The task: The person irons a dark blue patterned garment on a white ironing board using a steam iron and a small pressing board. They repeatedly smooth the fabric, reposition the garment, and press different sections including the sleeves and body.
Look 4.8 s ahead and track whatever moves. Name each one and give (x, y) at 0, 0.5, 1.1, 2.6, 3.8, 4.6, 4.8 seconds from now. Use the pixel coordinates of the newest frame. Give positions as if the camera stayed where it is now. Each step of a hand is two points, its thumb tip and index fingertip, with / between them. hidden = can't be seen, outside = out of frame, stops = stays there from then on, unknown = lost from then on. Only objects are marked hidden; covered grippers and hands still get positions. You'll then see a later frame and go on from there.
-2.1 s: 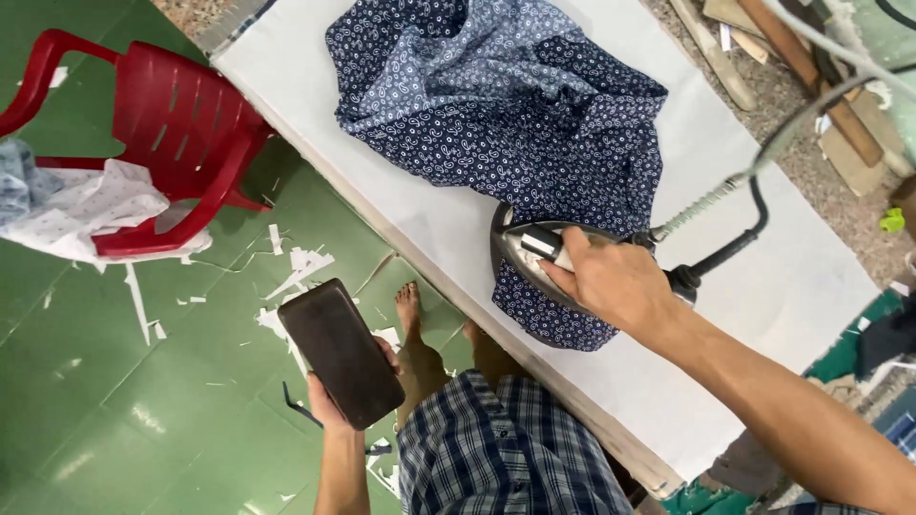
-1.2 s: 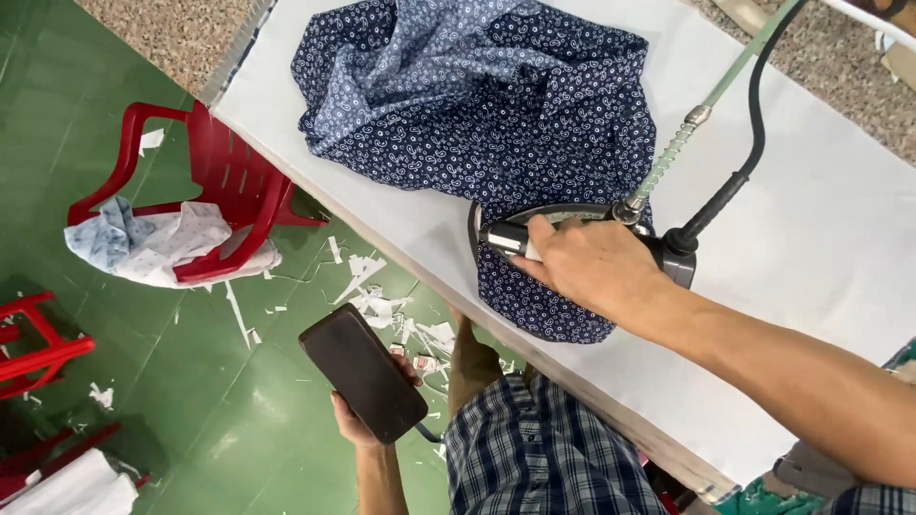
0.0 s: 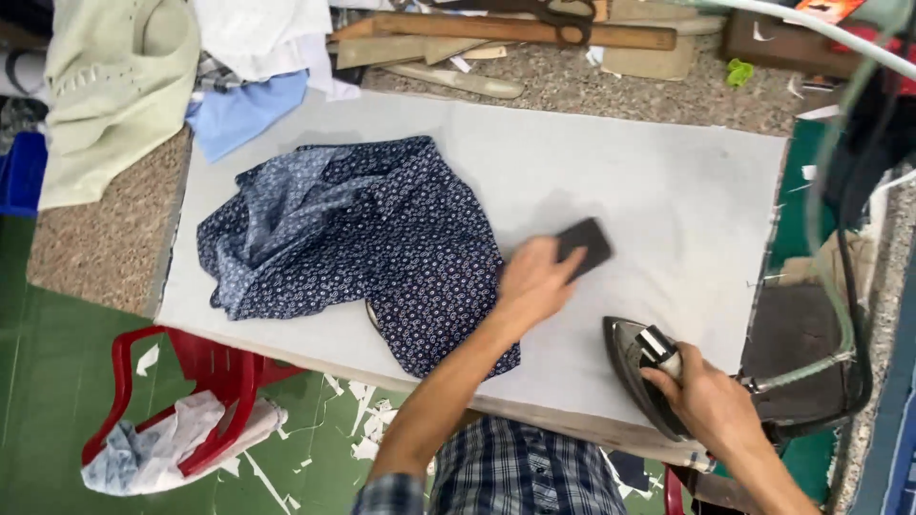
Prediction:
steam iron: (673, 383) (646, 319) (647, 329) (647, 324) (447, 307) (550, 306) (641, 344)
dark rectangular pressing block: (570, 255) (621, 223) (621, 223) (553, 186) (431, 388) (415, 390) (422, 324)
dark blue patterned garment: (372, 236) (372, 236) (374, 251) (342, 248) stops
left hand: (573, 282)/(579, 247) (372, 345)/(368, 330) (369, 365)/(369, 373) (538, 223)/(548, 181) (425, 431)/(412, 392) (417, 429)/(401, 401) (435, 361)/(421, 334)
right hand: (645, 373)/(676, 352) (632, 363)/(677, 319) (496, 376)/(495, 379) (631, 311)/(663, 294) (412, 318)/(436, 290) (518, 303)/(544, 280) (615, 340)/(644, 316)

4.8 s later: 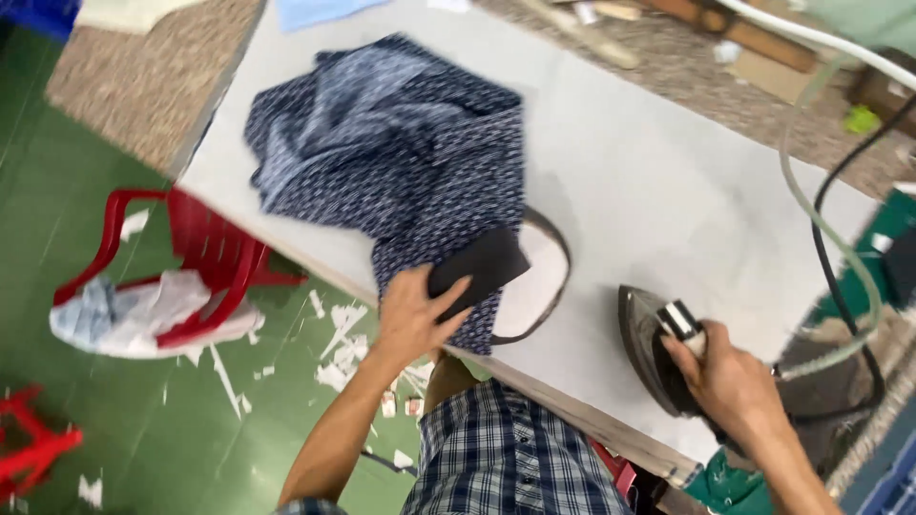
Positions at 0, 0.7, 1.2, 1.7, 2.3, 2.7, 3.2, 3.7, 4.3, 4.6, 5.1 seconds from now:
steam iron: (680, 358) (696, 344) (698, 363) (698, 363) (698, 363) (698, 363) (698, 363) (698, 363) (691, 349) (691, 356) (436, 275)
dark rectangular pressing block: (472, 272) (696, 256) stops
dark blue patterned garment: (401, 172) (395, 174) (252, 175) outside (383, 155) (378, 156) (380, 130) (373, 149) stops
left hand: (475, 313)/(473, 281) (529, 136)/(490, 93) (159, 130)/(169, 119) outside (290, 263)/(276, 274) (284, 268)/(284, 272) (239, 216)/(235, 201) (244, 270)/(224, 238) (434, 281)/(437, 235) (413, 293)/(416, 243) (256, 285)/(218, 252)
right hand: (666, 346)/(697, 332) (688, 332)/(747, 323) (441, 290)/(443, 281) (662, 78)/(653, 14) (541, 334)/(532, 311) (531, 350)/(521, 324) (564, 263)/(555, 242) (534, 345)/(525, 311) (706, 346)/(735, 340) (682, 333)/(709, 327) (401, 242)/(438, 245)

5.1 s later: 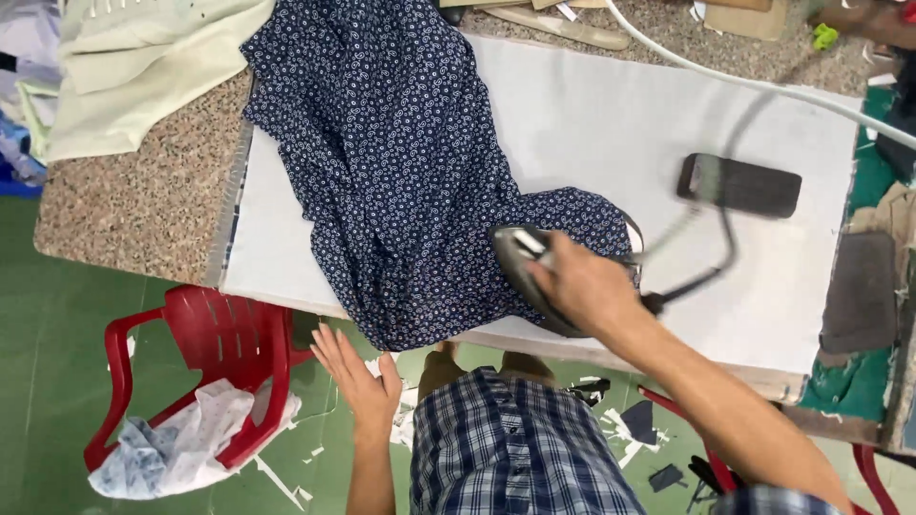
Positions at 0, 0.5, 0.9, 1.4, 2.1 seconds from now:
steam iron: (561, 279) (574, 278) (646, 269) (781, 258) (861, 215)
left hand: (381, 351)/(338, 331) (456, 346)/(415, 310) (590, 278)/(552, 238) (589, 280)/(557, 240) (407, 345)/(398, 344)
right hand: (531, 257)/(553, 250) (526, 270)/(552, 253) (611, 261)/(632, 246) (756, 230)/(774, 236) (738, 225)/(754, 226)

